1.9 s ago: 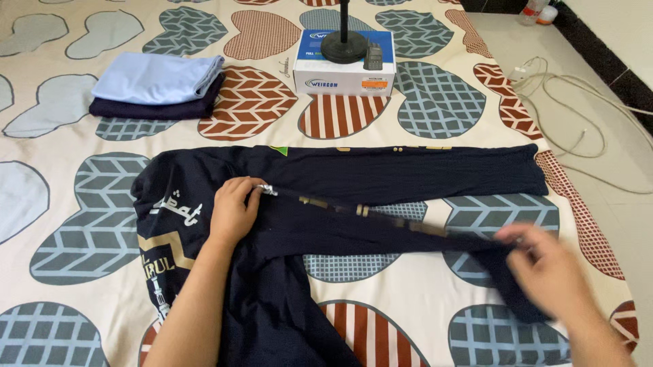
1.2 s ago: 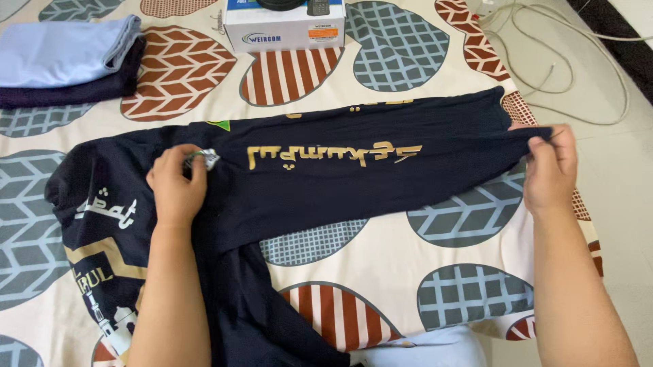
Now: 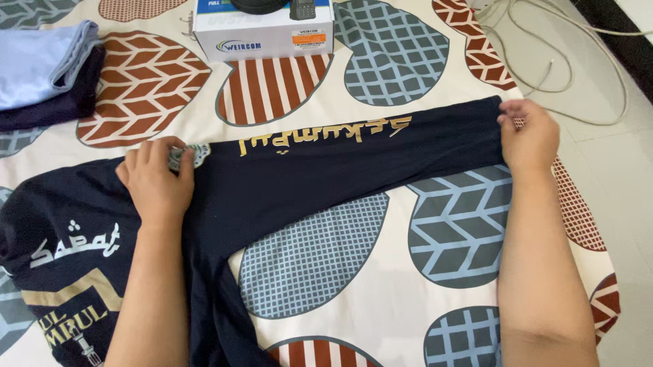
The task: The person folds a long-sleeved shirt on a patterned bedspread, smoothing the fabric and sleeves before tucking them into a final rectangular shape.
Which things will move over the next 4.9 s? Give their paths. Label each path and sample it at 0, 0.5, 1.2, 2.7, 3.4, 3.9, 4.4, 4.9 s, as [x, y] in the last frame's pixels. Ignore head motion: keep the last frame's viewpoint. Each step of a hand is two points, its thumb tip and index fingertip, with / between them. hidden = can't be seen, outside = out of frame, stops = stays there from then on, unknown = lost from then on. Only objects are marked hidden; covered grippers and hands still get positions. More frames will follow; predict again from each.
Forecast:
navy long-sleeved shirt with gold and white print: [206, 222] [174, 239] [193, 234] [196, 231] [198, 230] [188, 236] stops
left hand: [189, 155]/[178, 151] [293, 210]/[267, 155] [311, 213]/[277, 159] [299, 200]/[281, 165] [311, 217]/[278, 162] [305, 213]/[273, 161] stops
right hand: [505, 116]/[505, 107] [452, 143]/[474, 109] [447, 138]/[475, 107] [305, 192]/[305, 163] [324, 189]/[329, 153] [522, 127]/[532, 123] [499, 130]/[511, 129] [491, 137]/[508, 134]

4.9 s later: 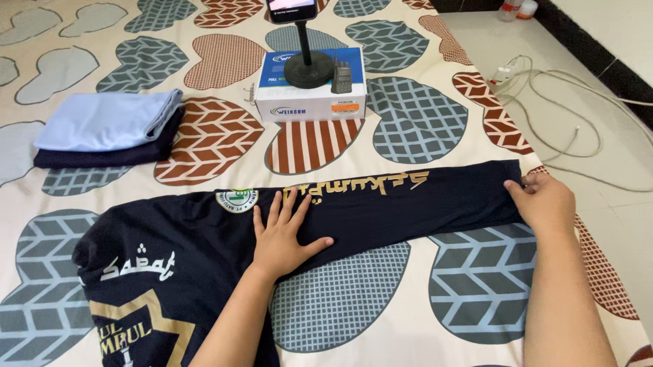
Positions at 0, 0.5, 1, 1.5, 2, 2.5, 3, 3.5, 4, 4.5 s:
navy long-sleeved shirt with gold and white print: [225, 255] [229, 255] [230, 255] [229, 255] [230, 254] [224, 256] [227, 254] [222, 256] [240, 272] [228, 267]
left hand: [331, 243]/[307, 196] [332, 245]/[308, 197] [333, 244]/[309, 198] [334, 245]/[310, 197] [335, 246]/[309, 196] [333, 246]/[306, 196] [335, 249]/[307, 196] [324, 232]/[302, 192] [134, 230]/[107, 212] [112, 216]/[111, 208]
right hand: [508, 184]/[525, 181] [508, 175]/[520, 181] [518, 172]/[517, 175] [520, 169]/[517, 153] [515, 176]/[521, 162] [493, 164]/[506, 150] [467, 179]/[489, 158] [477, 160]/[504, 137] [313, 182]/[314, 164] [312, 186]/[315, 174]

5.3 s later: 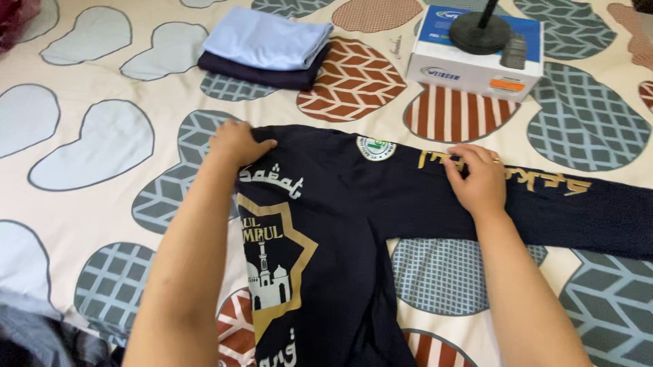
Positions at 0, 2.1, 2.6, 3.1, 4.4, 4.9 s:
navy long-sleeved shirt with gold and white print: [352, 219] hidden outside hidden [396, 242] [449, 305]

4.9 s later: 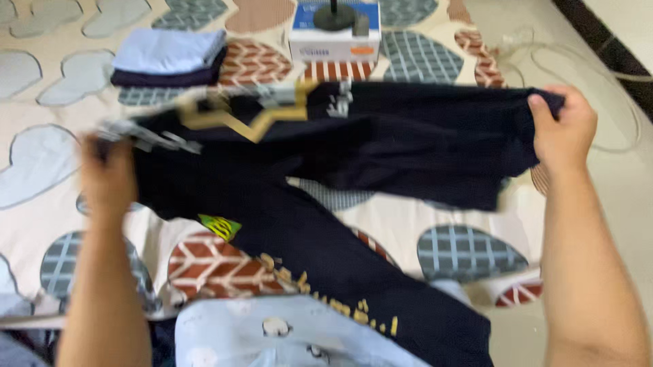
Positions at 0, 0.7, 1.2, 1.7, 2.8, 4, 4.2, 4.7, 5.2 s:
navy long-sleeved shirt with gold and white print: [301, 163] [292, 194] [291, 168] [295, 170] [283, 161] [273, 171] [276, 178] [286, 182] [296, 175]
left hand: [121, 143]/[101, 137] [142, 143]/[130, 126] [179, 108]/[168, 108] [158, 130]/[152, 134] [273, 205]/[264, 190] [212, 183]/[205, 185] [171, 153]/[155, 164] [166, 123]/[159, 134] [168, 119]/[153, 125]
right hand: [531, 104]/[539, 98] [529, 100]/[531, 94] [451, 83]/[458, 81] [474, 154]/[498, 156] [376, 180]/[377, 174] [322, 183]/[323, 175] [290, 130]/[291, 124] [264, 117]/[266, 111] [374, 90]/[377, 85]

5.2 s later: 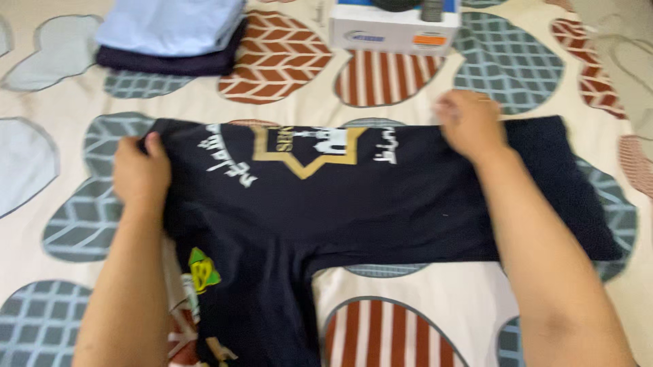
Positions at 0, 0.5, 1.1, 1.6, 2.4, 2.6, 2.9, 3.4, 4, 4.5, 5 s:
navy long-sleeved shirt with gold and white print: [326, 219] [330, 221] [337, 203] [330, 217] [340, 213] [342, 211] [337, 222] [341, 217] [338, 211] stops
left hand: [157, 135]/[138, 141] [261, 129]/[247, 127] [324, 160]/[308, 132] [221, 152]/[196, 130] [312, 200]/[282, 167] [305, 195]/[270, 167] [337, 162]/[330, 132] [290, 138]/[290, 126] [287, 137]/[287, 134] stops
right hand: [440, 111]/[444, 103] [529, 124]/[539, 124] [374, 158]/[386, 129] [507, 142]/[532, 123] [513, 202]/[550, 170] [573, 184]/[625, 164] [387, 171]/[392, 141] [529, 127]/[536, 116] [537, 119]/[552, 121] [545, 115]/[555, 121] [531, 125]/[547, 123]

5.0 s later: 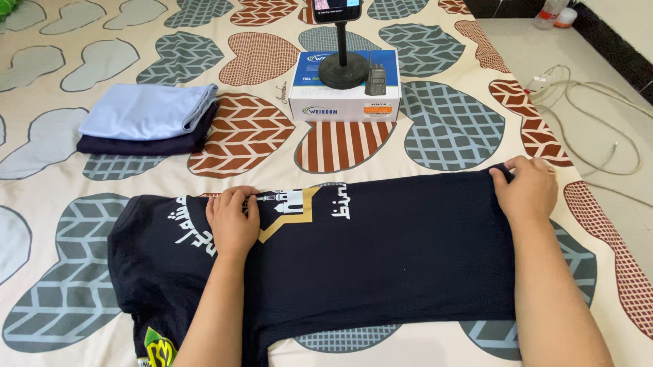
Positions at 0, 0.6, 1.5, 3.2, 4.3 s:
navy long-sleeved shirt with gold and white print: [304, 268] [305, 268] [304, 268] [305, 276] [290, 280]

